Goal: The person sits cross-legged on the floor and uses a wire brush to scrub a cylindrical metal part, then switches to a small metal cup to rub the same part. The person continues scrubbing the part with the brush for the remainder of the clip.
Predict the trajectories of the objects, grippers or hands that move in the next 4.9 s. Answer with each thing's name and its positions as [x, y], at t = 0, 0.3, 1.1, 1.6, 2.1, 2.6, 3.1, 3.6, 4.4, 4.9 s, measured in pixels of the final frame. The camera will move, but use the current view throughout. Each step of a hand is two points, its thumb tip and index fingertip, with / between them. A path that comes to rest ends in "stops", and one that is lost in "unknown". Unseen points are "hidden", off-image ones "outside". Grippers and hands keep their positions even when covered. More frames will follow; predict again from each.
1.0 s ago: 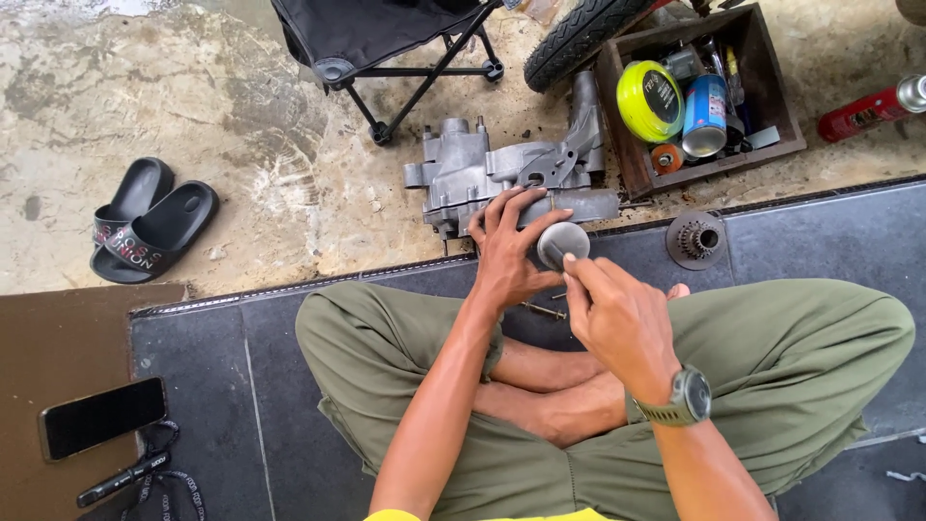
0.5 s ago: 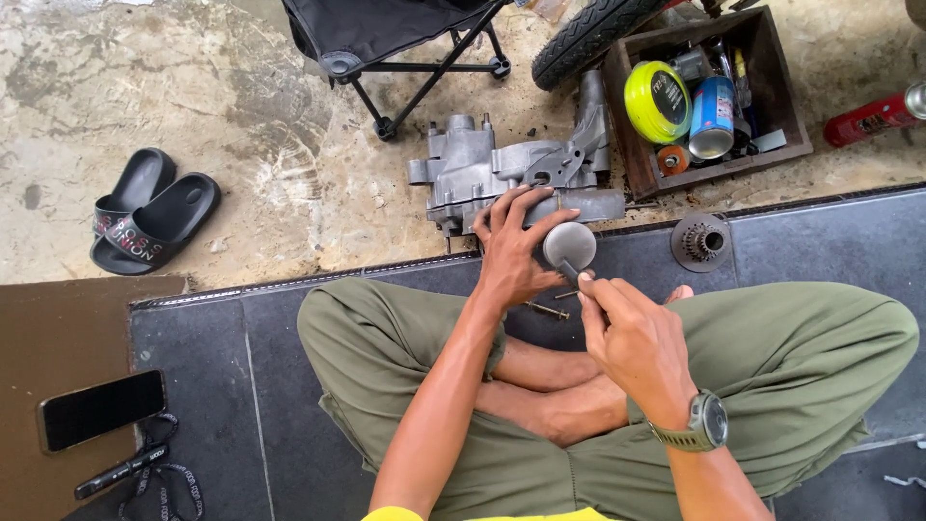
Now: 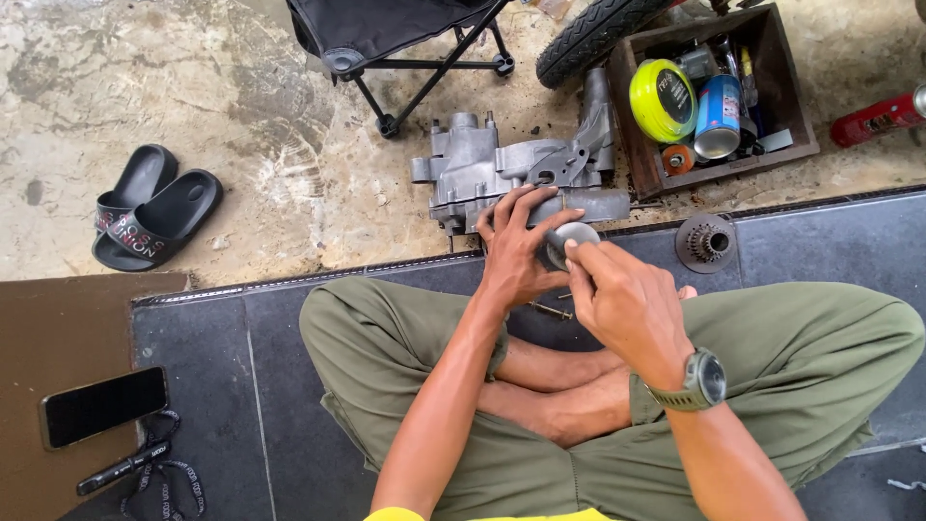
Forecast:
dark-handled wire brush: [561, 246] [576, 225] [583, 224] [574, 229] [576, 233] [588, 239] [590, 238] [586, 236] [601, 225] [574, 229]
left hand: [588, 272]/[580, 213] [591, 270]/[580, 212] [594, 267]/[581, 207] [586, 280]/[579, 205] [518, 308]/[494, 294] [491, 300]/[489, 294] [479, 291]/[481, 278] [485, 302]/[476, 296] [582, 274]/[557, 208] [583, 276]/[578, 207]
right hand: [571, 264]/[574, 266] [591, 244]/[597, 247] [609, 240]/[598, 224] [613, 236]/[592, 228] [604, 237]/[596, 242] [616, 245]/[608, 247] [621, 243]/[612, 247] [614, 244]/[606, 242] [628, 224]/[622, 229] [602, 237]/[589, 234]

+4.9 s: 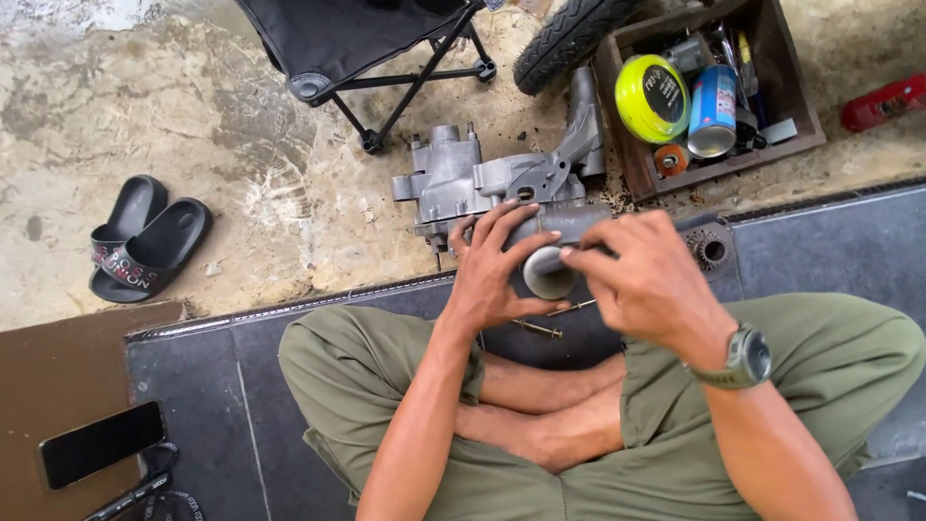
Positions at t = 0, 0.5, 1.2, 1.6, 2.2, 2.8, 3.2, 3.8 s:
dark-handled wire brush: [554, 260] [554, 263] [563, 246] [573, 214] [563, 207] [552, 251] [555, 254] [544, 267]
left hand: [569, 306]/[558, 236] [566, 300]/[557, 236] [562, 301]/[532, 201] [569, 306]/[517, 193] [568, 305]/[511, 191] [570, 302]/[523, 192] [570, 299]/[531, 196] [564, 298]/[539, 200]
right hand: [583, 269]/[571, 264] [576, 267]/[564, 270] [597, 242]/[583, 245] [599, 215]/[594, 219] [589, 205]/[583, 212] [578, 251]/[573, 257] [583, 254]/[577, 259] [570, 270]/[559, 269]

